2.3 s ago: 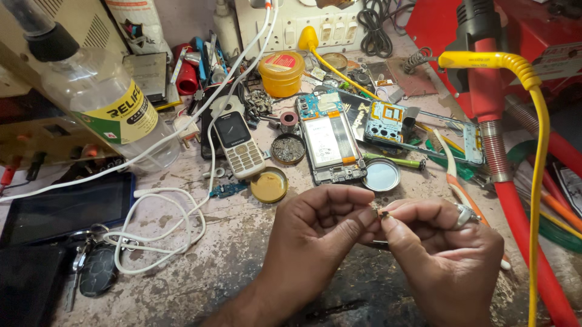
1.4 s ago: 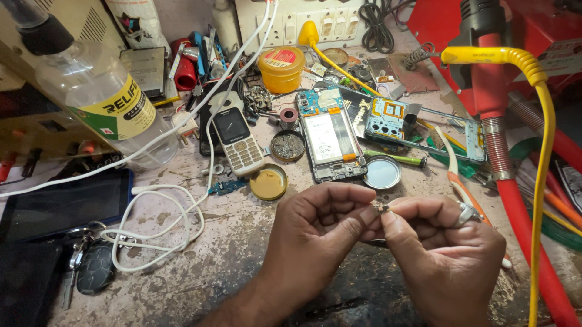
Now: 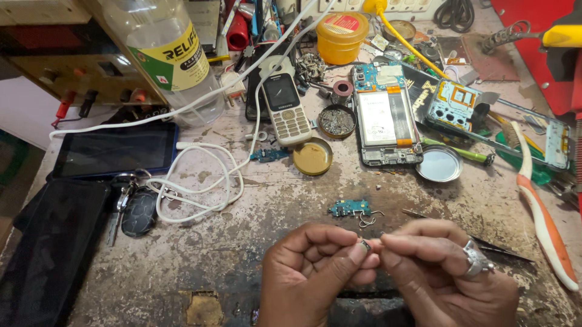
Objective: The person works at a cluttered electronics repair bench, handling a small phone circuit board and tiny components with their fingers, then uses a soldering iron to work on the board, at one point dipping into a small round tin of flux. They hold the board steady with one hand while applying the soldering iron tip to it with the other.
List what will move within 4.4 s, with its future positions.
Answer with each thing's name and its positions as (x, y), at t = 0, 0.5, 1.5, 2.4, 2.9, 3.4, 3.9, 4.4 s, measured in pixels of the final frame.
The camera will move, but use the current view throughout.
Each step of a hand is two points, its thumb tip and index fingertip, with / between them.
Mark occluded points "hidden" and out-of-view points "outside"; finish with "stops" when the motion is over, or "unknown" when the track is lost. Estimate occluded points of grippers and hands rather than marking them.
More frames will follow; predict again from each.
right hand: (390, 258)/(389, 241) (396, 263)/(401, 247) (394, 264)/(400, 251) (398, 262)/(401, 249) (395, 263)/(397, 253) (396, 258)/(400, 249) (391, 260)/(397, 253) (397, 257)/(401, 245)

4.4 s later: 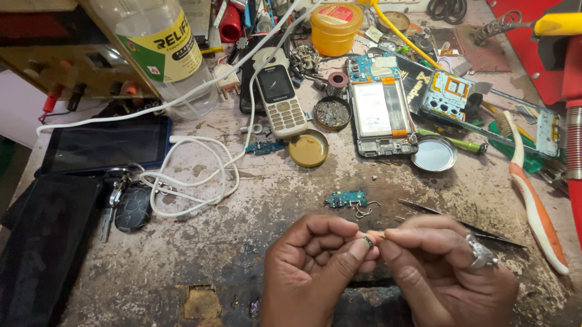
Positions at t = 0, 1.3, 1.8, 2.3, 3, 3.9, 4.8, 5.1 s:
tiny dark metal bracket: (382, 237) (376, 239) (379, 237) (378, 238) (374, 238) stops
right hand: (393, 247)/(397, 236) (389, 251)/(392, 242) (391, 245)/(395, 240) (394, 250)/(397, 241) (390, 246)/(393, 236) (386, 250)/(391, 238) (381, 252)/(387, 238) (382, 255)/(387, 241)

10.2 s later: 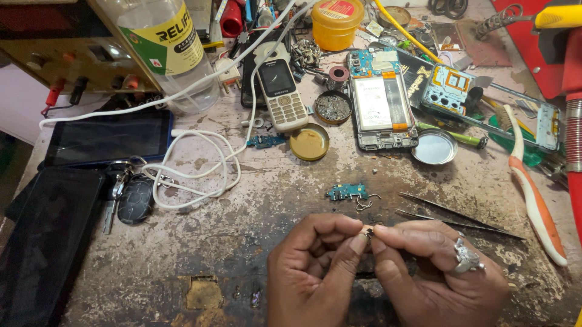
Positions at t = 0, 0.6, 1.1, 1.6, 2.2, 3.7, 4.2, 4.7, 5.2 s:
tiny silver connector board: (366, 233) (369, 239) (367, 239) (373, 242) (385, 244) (384, 243) (384, 242) (382, 242) (381, 240)
tiny dark metal bracket: (370, 233) (381, 229) (376, 238) (399, 240) (398, 243) (394, 244) (396, 241) (393, 241) (392, 246)
left hand: (359, 240)/(354, 227) (359, 239)/(353, 221) (355, 240)/(360, 228) (369, 249)/(369, 230) (380, 252)/(384, 233) (379, 253)/(380, 234) (379, 252)/(382, 234) (380, 249)/(384, 232) (377, 248)/(379, 229)
right hand: (381, 239)/(387, 230) (391, 237)/(400, 230) (382, 248)/(392, 241) (402, 246)/(411, 238) (404, 243)/(416, 239) (403, 246)/(410, 241) (405, 243)/(410, 238) (402, 245)/(409, 238) (398, 246)/(405, 238)

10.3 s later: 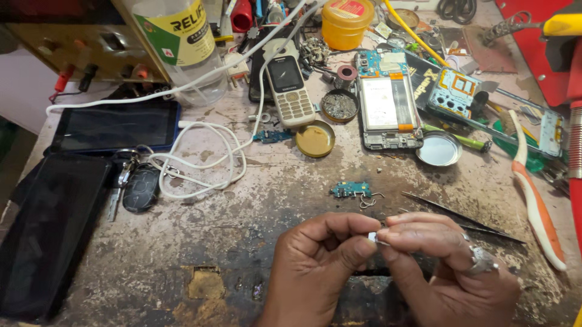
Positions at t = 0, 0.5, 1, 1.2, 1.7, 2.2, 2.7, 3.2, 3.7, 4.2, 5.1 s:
tiny dark metal bracket: (383, 243) (386, 242) (385, 236) (383, 237) (399, 233) (387, 233) stops
left hand: (369, 243)/(370, 227) (370, 246)/(370, 229) (371, 244)/(372, 227) (367, 244)/(369, 227) (366, 237)/(371, 221) (368, 240)/(366, 216) (371, 239)/(366, 209) stops
right hand: (387, 245)/(397, 236) (391, 246)/(401, 239) (390, 241)/(399, 233) (391, 241)/(400, 233) (410, 246)/(412, 232) (399, 243)/(399, 236) (401, 245)/(401, 240) (397, 241)/(398, 236) (395, 241)/(402, 239) (393, 250)/(395, 245) (392, 246)/(392, 241)

